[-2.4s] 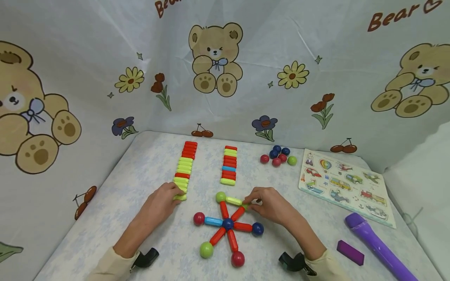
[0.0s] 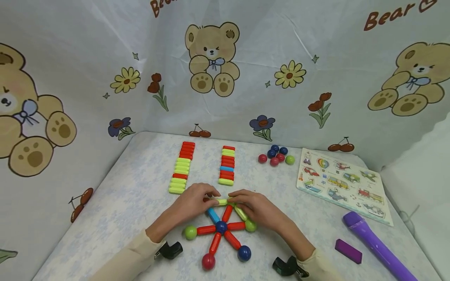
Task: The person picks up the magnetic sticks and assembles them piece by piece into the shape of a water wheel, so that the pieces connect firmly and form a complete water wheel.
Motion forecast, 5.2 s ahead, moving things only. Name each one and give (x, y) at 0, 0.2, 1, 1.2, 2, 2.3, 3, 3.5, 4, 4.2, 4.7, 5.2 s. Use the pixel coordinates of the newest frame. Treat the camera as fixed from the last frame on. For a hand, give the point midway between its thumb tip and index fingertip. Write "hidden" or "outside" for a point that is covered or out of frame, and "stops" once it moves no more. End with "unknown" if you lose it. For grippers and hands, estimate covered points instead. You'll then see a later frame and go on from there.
yellow-green magnetic stick: (221, 202) (223, 202) (231, 201) (231, 201) (232, 201) (233, 203) (241, 206) (245, 208) (249, 211) stops
yellow-green magnetic stick: (176, 190) (177, 192) (183, 197) (195, 198) (209, 205) (211, 203) (220, 199) (224, 198) (230, 199) stops
yellow-green magnetic stick: (177, 186) (177, 186) (177, 186) (177, 186) (177, 186) (177, 186) (177, 186) (179, 186) (178, 188) (180, 190) (199, 197) (207, 203)
left hand: (221, 201) (207, 196) (190, 197) (201, 198) (215, 206) (217, 204) (223, 200) (189, 190) (181, 191) (184, 194) (204, 200) (211, 205)
right hand: (235, 206) (238, 205) (246, 207) (247, 207) (248, 208) (248, 211) (235, 206) (240, 202) (245, 202) stops

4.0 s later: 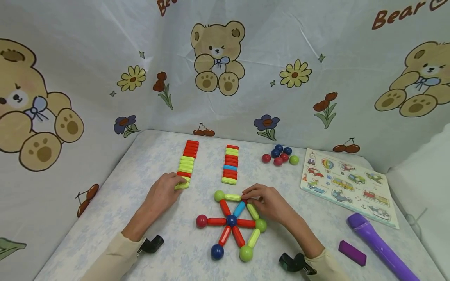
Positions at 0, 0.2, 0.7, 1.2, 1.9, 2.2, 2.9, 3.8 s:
yellow-green magnetic stick: (252, 211) (253, 212) (253, 213) (253, 214) (252, 224) (254, 227) (258, 237) (253, 242)
yellow-green magnetic stick: (233, 197) (234, 198) (235, 198) (235, 199) (239, 201) (241, 201) (255, 209) (256, 214)
yellow-green magnetic stick: (182, 186) (184, 188) (203, 195) (210, 201) (217, 198) (224, 197) (235, 197) (238, 199)
yellow-green magnetic stick: (186, 179) (186, 179) (186, 179) (186, 179) (186, 179) (186, 179) (183, 180) (208, 198)
left hand: (185, 189) (188, 192) (208, 198) (215, 203) (222, 200) (227, 199) (186, 183) (211, 200)
right hand: (248, 201) (249, 202) (250, 203) (250, 204) (251, 210) (242, 202) (250, 200) (252, 204)

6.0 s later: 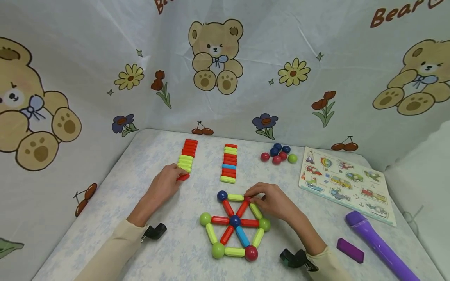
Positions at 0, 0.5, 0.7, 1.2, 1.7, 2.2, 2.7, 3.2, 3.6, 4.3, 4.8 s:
yellow-green magnetic stick: (235, 252) (233, 253) (231, 254) (233, 257) (233, 257) (233, 257) (229, 248) (231, 244) stops
yellow-green magnetic stick: (236, 197) (237, 198) (237, 199) (237, 202) (237, 202) (237, 202) (239, 197) (235, 193) (235, 192) (236, 191) (231, 190)
red magnetic stick: (184, 177) (198, 189) (207, 196) (214, 205) (214, 206) (216, 208) (217, 201) (214, 200) (214, 200) hidden hidden
yellow-green magnetic stick: (185, 169) (185, 169) (185, 169) (185, 169) (185, 169) (185, 169) (185, 169) (185, 171) (186, 172) (230, 202) (234, 207)
left hand: (186, 179) (203, 191) (211, 199) (218, 207) (217, 209) (218, 211) (219, 204) (202, 182) (189, 176) (233, 202) (238, 208)
right hand: (251, 200) (252, 201) (253, 202) (252, 204) (253, 204) (252, 204) (253, 200) (249, 195) (249, 195) (249, 195) (277, 165)

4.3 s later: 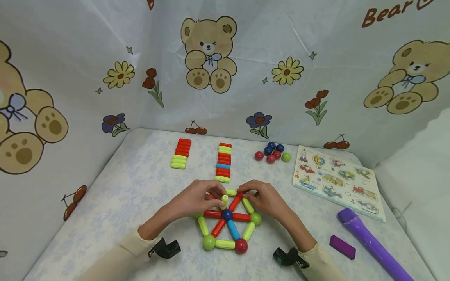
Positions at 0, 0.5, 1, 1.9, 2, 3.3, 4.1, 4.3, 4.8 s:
red magnetic ball: (271, 158) (271, 158) (267, 166) (231, 199) stops
yellow-green magnetic stick: (178, 165) (178, 165) (178, 165) (175, 170) (175, 170) (215, 197) stops
yellow-green magnetic stick: (179, 161) (179, 161) (179, 161) (179, 161) (179, 161) (179, 161) (176, 168) (177, 175) (196, 202)
left hand: (228, 202) (233, 208) (224, 195) (179, 171) (180, 172) (220, 199) (180, 170) (182, 178) (198, 205)
right hand: (243, 194) (271, 164) (270, 165) (234, 200) stops

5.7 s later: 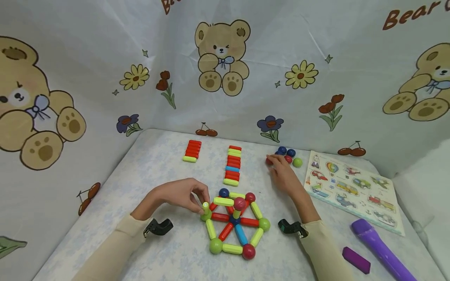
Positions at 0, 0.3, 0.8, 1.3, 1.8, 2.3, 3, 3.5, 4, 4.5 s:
red magnetic ball: (269, 161) (273, 165) (220, 185) (206, 199) stops
yellow-green magnetic stick: (189, 159) (189, 159) (189, 159) (189, 159) (189, 159) (189, 158) (184, 173) (214, 212) (230, 214) (230, 215)
left hand: (208, 211) (208, 211) (208, 211) (200, 197) (191, 168) (187, 161) (185, 175) (217, 218) (234, 224) (220, 190)
right hand: (273, 163) (274, 164) (224, 186) (208, 204) (215, 201) (238, 205) (241, 206) stops

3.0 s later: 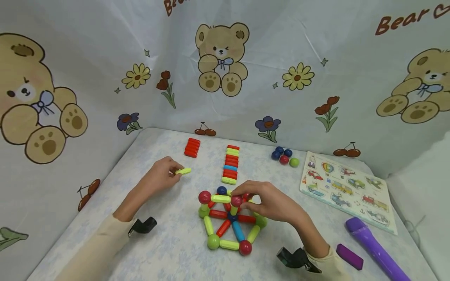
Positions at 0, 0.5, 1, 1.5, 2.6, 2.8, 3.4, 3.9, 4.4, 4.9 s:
yellow-green magnetic stick: (184, 171) (212, 208) (227, 210) stops
yellow-green magnetic stick: (229, 180) (229, 180) (229, 180) (229, 180) (219, 174) (206, 169) (188, 204) (214, 233) stops
left hand: (184, 173) (215, 213) (231, 219) (218, 186) (223, 175) (208, 166) (194, 201) (219, 233) (221, 234) (211, 229)
right hand: (239, 203) (239, 202) (239, 201) (239, 201) (239, 202) (239, 202) (288, 162) (297, 165) (295, 164) (299, 163)

